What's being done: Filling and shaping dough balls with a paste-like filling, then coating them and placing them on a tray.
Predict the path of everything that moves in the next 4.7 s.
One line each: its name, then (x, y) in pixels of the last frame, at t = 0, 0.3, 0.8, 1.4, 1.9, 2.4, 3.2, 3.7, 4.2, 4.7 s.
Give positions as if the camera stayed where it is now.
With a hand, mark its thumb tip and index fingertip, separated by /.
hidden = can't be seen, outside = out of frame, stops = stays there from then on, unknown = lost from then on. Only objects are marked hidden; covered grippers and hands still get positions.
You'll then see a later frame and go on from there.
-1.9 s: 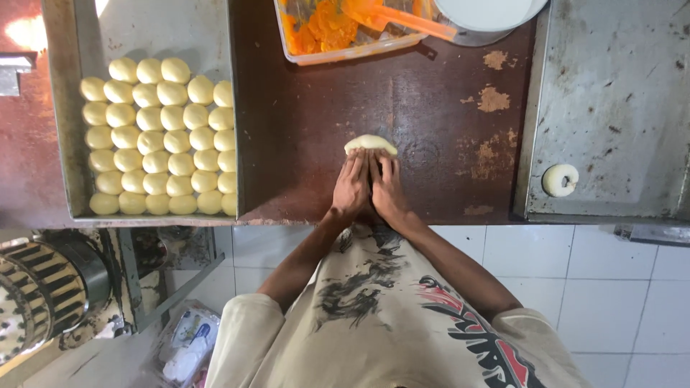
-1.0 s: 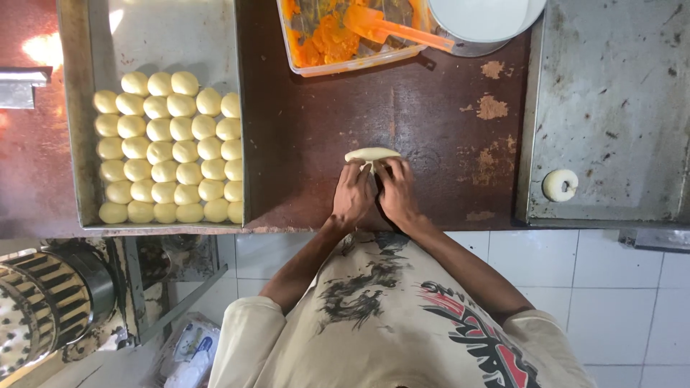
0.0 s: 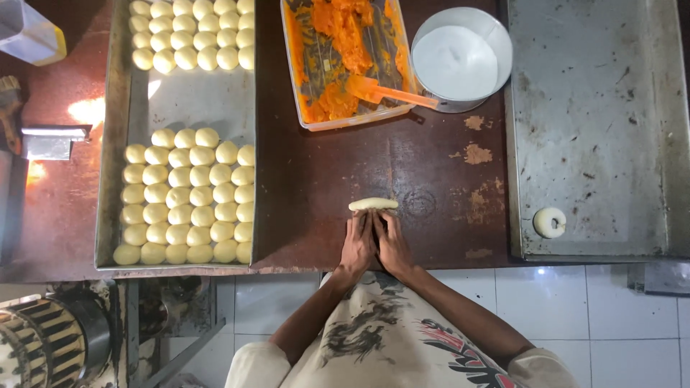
pale dough piece shaped into a ring: (373, 204) (372, 209) (371, 214) (378, 205) (377, 233) (370, 198) (373, 202) (374, 228) (370, 222) (368, 230)
left hand: (370, 235)/(371, 214) (370, 239)/(367, 216) (361, 225)/(365, 205) (369, 180)/(368, 160) (379, 249)/(374, 221) (366, 174)/(362, 145) (357, 184)/(339, 158) (354, 222)/(335, 197) (349, 222)/(329, 196) (345, 235)/(345, 233)
right hand: (380, 238)/(375, 213) (378, 238)/(374, 217) (380, 228)/(375, 203) (369, 168)/(383, 144) (365, 247)/(377, 215) (360, 166)/(383, 135) (383, 181)/(411, 151) (393, 226)/(416, 197) (402, 213)/(424, 183) (404, 226)/(405, 217)

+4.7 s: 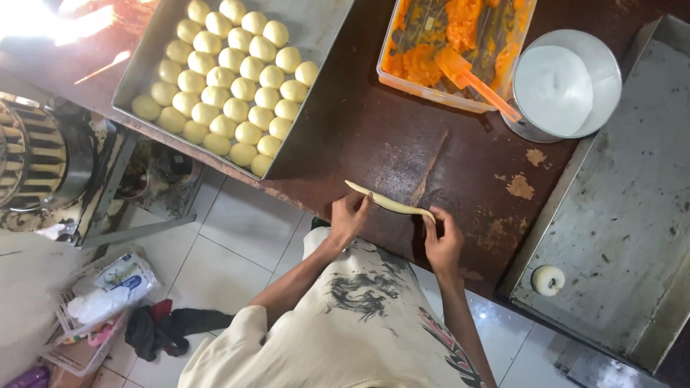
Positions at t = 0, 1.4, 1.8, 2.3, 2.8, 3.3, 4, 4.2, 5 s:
pale dough piece shaped into a ring: (391, 205) (402, 196) (409, 194) (406, 201) (407, 199) (425, 199) (429, 200) (428, 201) (528, 148)
left hand: (369, 197)/(367, 196) (409, 201)/(409, 197) (415, 192)/(412, 186) (413, 201)/(410, 193) (410, 200)/(410, 189) (428, 203)/(443, 182) (433, 201)/(445, 184) (433, 201)/(448, 184) (399, 168)/(398, 146)
right hand: (427, 218)/(432, 211) (417, 196)/(418, 189) (418, 206)/(418, 196) (413, 211)/(409, 206) (413, 206)/(419, 189) (433, 205)/(431, 198) (443, 210)/(442, 193) (434, 213)/(433, 201) (546, 150)/(538, 142)

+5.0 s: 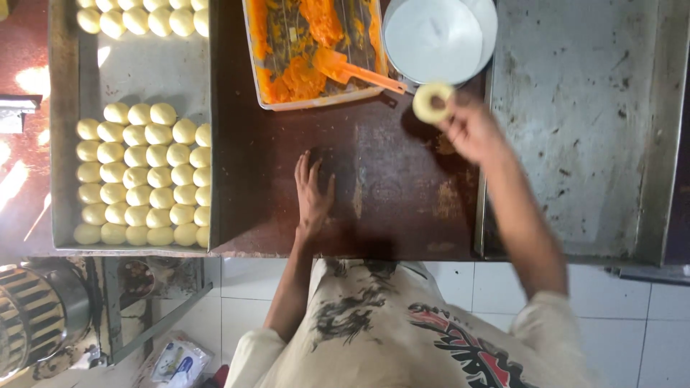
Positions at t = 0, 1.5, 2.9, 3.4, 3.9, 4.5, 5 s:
pale dough piece shaped into a ring: (433, 102) (435, 38) (522, 158) stops
right hand: (446, 100)/(439, 94) (464, 19)/(439, 25) (531, 127)/(504, 153) (520, 133)/(509, 162) (528, 161)/(537, 145) (516, 208)/(523, 202) (506, 209)/(509, 200)

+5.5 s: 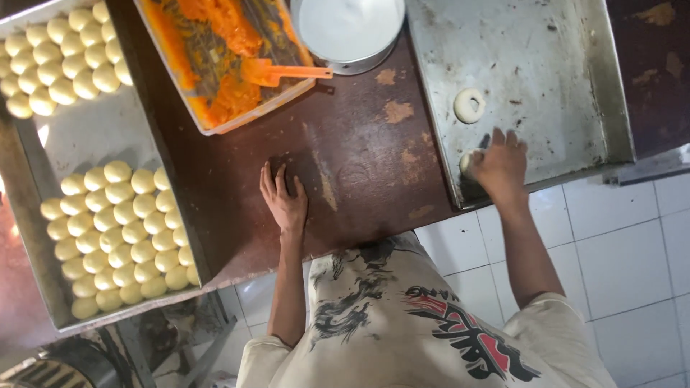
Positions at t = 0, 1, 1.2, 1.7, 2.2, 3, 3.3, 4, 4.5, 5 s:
pale yellow dough piece: (143, 180) (144, 169) (139, 168) (128, 166) (315, 193) (327, 200) (334, 195) (327, 191) (329, 192) (322, 193)
left hand: (294, 179)/(282, 166) (136, 155)/(132, 165) (144, 155)/(135, 168) (139, 148)/(129, 157) (303, 169)/(296, 181) (312, 189)/(324, 195) (304, 184)/(323, 204) (307, 199)/(307, 186) (333, 206)/(306, 183) (363, 201)/(335, 176)
right hand: (476, 155)/(493, 135) (337, 211)/(332, 196) (336, 211)/(331, 197) (317, 209)/(315, 193) (327, 194)/(325, 183) (331, 204)/(321, 179) (337, 199)/(326, 199) (339, 224)/(316, 204) (351, 207)/(321, 194) (337, 85)/(330, 57)

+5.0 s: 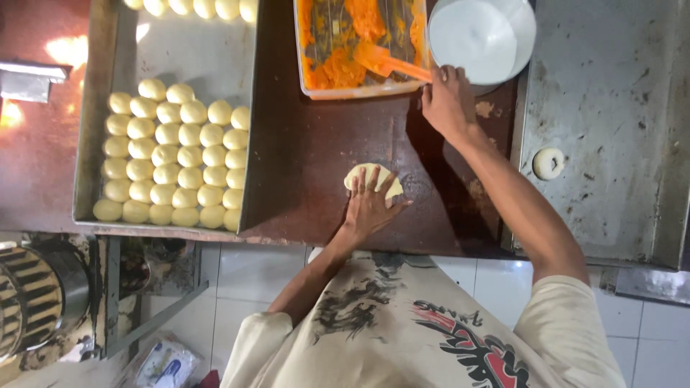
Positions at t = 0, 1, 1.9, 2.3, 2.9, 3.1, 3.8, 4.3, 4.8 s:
orange plastic spatula: (396, 65) (368, 50) (367, 66) (372, 65) (395, 136) (403, 175) (411, 195) (437, 157) (395, 84)
left hand: (408, 203)/(389, 171) (383, 204)/(365, 173) (371, 195)/(356, 168) (369, 192)/(353, 166) (343, 189)/(337, 166) (343, 187)/(337, 164) (346, 191)/(338, 167) (347, 188)/(341, 166) (353, 168)/(358, 156)
right hand: (427, 90)/(433, 63) (398, 58)/(393, 49) (410, 68)/(394, 60) (409, 70)/(403, 72) (440, 153)/(426, 140) (446, 197)/(431, 182) (456, 233)/(436, 206) (468, 198)/(462, 183) (427, 100)/(399, 102)

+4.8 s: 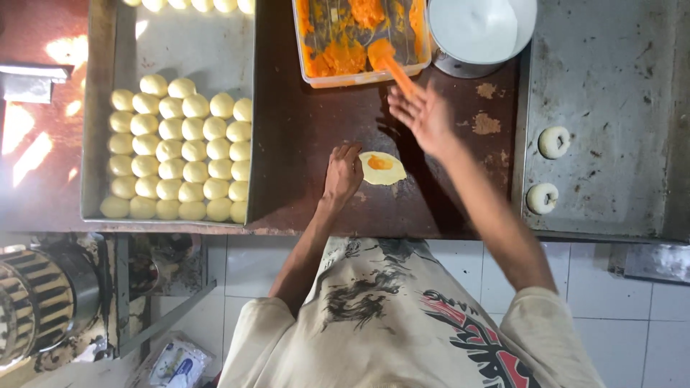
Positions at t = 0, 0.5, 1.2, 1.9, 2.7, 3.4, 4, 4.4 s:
pale yellow dough piece: (381, 168) (380, 169) (379, 173) (378, 171) (379, 169) (379, 175) (376, 176) (378, 182)
left hand: (354, 156)/(358, 144) (367, 155)/(375, 152) (353, 177)/(367, 161) (370, 196)/(371, 176) (378, 199)/(378, 177) (375, 192)/(376, 174) (371, 198)/(374, 177) (369, 209)/(374, 186)
right hand: (426, 82)/(397, 85) (391, 173)/(392, 153) (395, 167)/(397, 164) (381, 201)/(381, 179) (387, 197)/(387, 174) (389, 198)/(386, 174) (387, 205)/(387, 182) (386, 216)/(385, 189)

